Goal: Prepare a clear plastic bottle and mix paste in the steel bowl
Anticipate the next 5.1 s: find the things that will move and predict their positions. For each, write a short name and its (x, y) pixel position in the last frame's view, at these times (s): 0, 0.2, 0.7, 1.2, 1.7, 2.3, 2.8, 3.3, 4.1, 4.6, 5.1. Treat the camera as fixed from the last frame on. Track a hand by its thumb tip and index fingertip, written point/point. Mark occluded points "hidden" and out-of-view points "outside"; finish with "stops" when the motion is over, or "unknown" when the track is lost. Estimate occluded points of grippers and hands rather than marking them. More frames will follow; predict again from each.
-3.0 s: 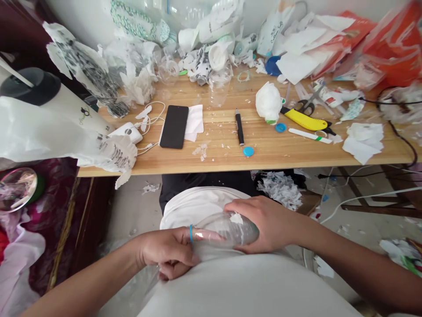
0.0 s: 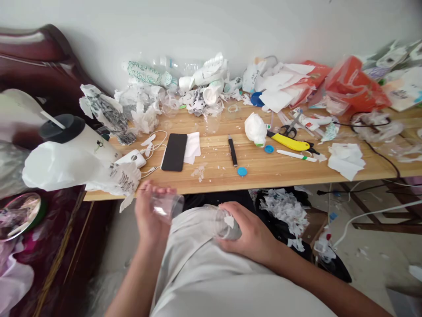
clear plastic bottle top with blue neck ring: (166, 207) (175, 212) (194, 214) (192, 214) (189, 213) (197, 206) (196, 209) (199, 225) (211, 222) (185, 255) (192, 210)
clear plastic bottle section with greenish end: (226, 224) (225, 217) (221, 208) (222, 209) (216, 222) (217, 221) (216, 222) (221, 221) (233, 226) (220, 241) (224, 206)
left hand: (153, 186)/(153, 185) (193, 209)/(194, 198) (212, 211)/(209, 220) (212, 217)/(208, 220) (210, 217)/(203, 224) (213, 213)/(212, 214) (215, 218)/(213, 222) (225, 236)/(229, 243) (232, 223)/(232, 218) (220, 271)/(208, 272) (210, 215)/(206, 218)
right hand: (220, 235)/(219, 209) (221, 227)/(222, 202) (223, 214)/(221, 193) (221, 217)/(224, 193) (208, 224)/(209, 211) (215, 208)/(216, 214) (215, 219)/(222, 224) (226, 233)/(232, 239) (232, 235)/(231, 192) (222, 243)/(215, 214) (225, 211)/(223, 185)

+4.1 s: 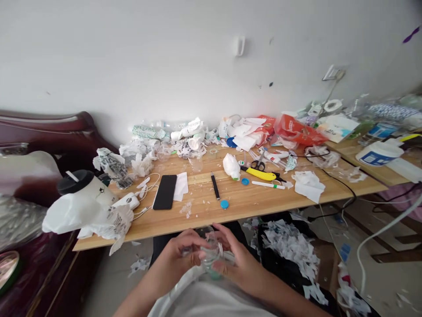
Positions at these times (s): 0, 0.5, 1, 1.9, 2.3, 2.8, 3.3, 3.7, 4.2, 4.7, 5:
clear plastic bottle top with blue neck ring: (191, 253) (167, 287) (176, 243) (162, 226) (169, 222) (183, 229) (178, 224) (182, 228) (183, 226) (188, 223) (189, 219)
clear plastic bottle section with greenish end: (212, 257) (201, 273) (205, 237) (208, 230) (206, 235) (201, 240) stops
left hand: (207, 251)/(210, 248) (195, 299)/(187, 305) (190, 245)/(188, 251) (142, 212)/(145, 214) (152, 212)/(155, 214) (170, 211)/(171, 214) (171, 218)/(178, 207) (188, 247)/(176, 204) (187, 234)/(185, 214) (203, 239)/(191, 208) (198, 233)/(187, 209)
right hand: (213, 268)/(213, 225) (209, 281)/(196, 245) (208, 244)/(201, 217) (205, 238)/(209, 210) (203, 241)/(205, 213) (197, 249)/(195, 222) (196, 243)/(195, 219) (202, 238)/(197, 219) (200, 238)/(196, 217) (207, 230)/(203, 213) (205, 229)/(201, 210)

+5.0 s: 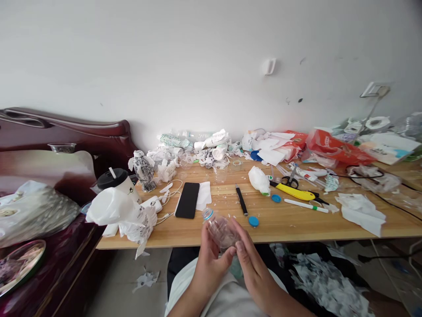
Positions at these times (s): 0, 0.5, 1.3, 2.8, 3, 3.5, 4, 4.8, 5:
clear plastic bottle top with blue neck ring: (219, 229) (218, 214) (214, 220) (222, 226) (221, 224) (222, 226) (218, 226) (197, 219) (194, 218)
clear plastic bottle section with greenish end: (235, 258) (234, 243) (225, 251) (234, 256) (234, 254) (234, 256) (232, 256) (219, 250) (217, 250)
steel bowl: hidden hidden hidden outside outside outside outside (258, 189) (250, 194)
brush with paper-wrapped handle: hidden hidden hidden outside outside (416, 187) (375, 183) (242, 212) (237, 217)
left hand: (232, 247)/(216, 218) (232, 225)/(220, 203) (223, 227)/(213, 210) (230, 238)/(219, 216) (231, 237)/(220, 214) (230, 238)/(219, 216) (226, 239)/(215, 216) (199, 234)/(199, 207) (199, 235)/(197, 206)
right hand: (238, 245)/(231, 222) (236, 222)/(231, 206) (229, 229)/(225, 212) outside outside unknown

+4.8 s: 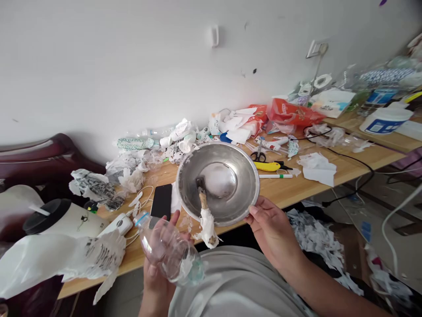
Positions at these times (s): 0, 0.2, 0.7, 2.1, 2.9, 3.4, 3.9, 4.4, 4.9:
clear plastic bottle top with blue neck ring: (156, 240) (151, 240) (145, 248) (161, 250) (162, 247) (162, 248) (164, 249) stops
clear plastic bottle section with greenish end: (185, 266) (181, 269) (171, 277) (180, 287) (180, 285) (180, 285) (182, 286) stops
steel bowl: (218, 183) (211, 191) (203, 209) (198, 215) stops
brush with paper-wrapped handle: (206, 214) (201, 221) (193, 238) (189, 202) (204, 193) (207, 200) (192, 204) (202, 191) (200, 210)
left hand: (153, 263)/(162, 220) (150, 266)/(158, 221) (142, 273)/(153, 228) (156, 271)/(168, 237) (157, 270)/(168, 236) (156, 271)/(168, 237) (159, 269)/(170, 237) (159, 273)/(169, 235) (162, 272)/(171, 235)
right hand: (249, 205)/(247, 204) (243, 213)/(241, 210) (234, 222)/(233, 224) (187, 199)/(195, 200) (197, 188)/(205, 192) (197, 194)/(205, 197) (191, 196)/(200, 200) (195, 191)/(202, 194) (191, 201)/(202, 204)

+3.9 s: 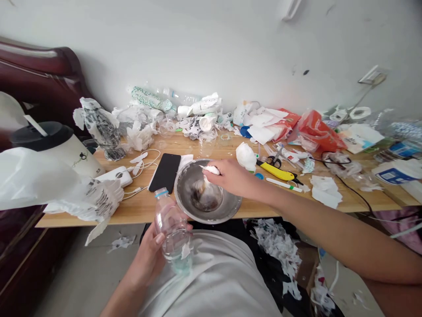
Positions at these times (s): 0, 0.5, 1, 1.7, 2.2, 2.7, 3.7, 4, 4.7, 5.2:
brush with paper-wrapped handle: (206, 179) (221, 170) (214, 187) (224, 173) (215, 164) (213, 163) (219, 165) (223, 178) (218, 186) (218, 182)
right hand: (210, 171)/(217, 178) (213, 168)/(220, 172) (209, 175)/(218, 182) (217, 165)/(229, 171) (216, 158)/(221, 166) (213, 155)/(219, 163) (217, 158)/(228, 166) (216, 167)/(229, 175) (212, 173)/(225, 179) (232, 167)/(232, 165)

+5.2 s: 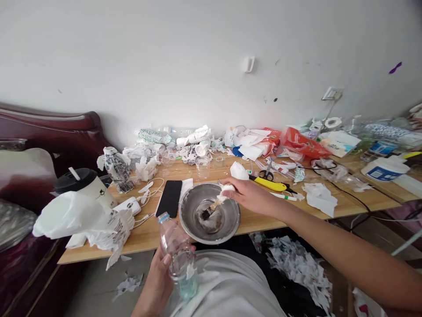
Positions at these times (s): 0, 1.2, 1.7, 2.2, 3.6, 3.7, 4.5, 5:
clear plastic bottle top with blue neck ring: (172, 236) (173, 236) (172, 234) (172, 234) (168, 223) (171, 220) (205, 186) (201, 194)
clear plastic bottle section with greenish end: (185, 276) (186, 276) (180, 269) (180, 272) (180, 258) (182, 254) (214, 217) (208, 224)
steel bowl: (209, 214) (209, 214) (209, 214) (209, 214) (209, 214) (209, 214) (232, 185) (229, 188)
white paper-covered bottle piece with green cap: (239, 172) (217, 143) hidden hidden (182, 158) stops
slim black utility knife: hidden hidden hidden hidden (275, 203) (282, 218) hidden hidden
left hand: (169, 249)/(174, 225) (168, 250)/(175, 226) (167, 251)/(176, 223) (165, 252)/(176, 225) (166, 234)/(171, 214) (170, 230)/(173, 211) (212, 192)/(207, 184) (209, 198)/(201, 189)
right hand: (224, 186)/(225, 184) (216, 158)/(215, 136) unknown

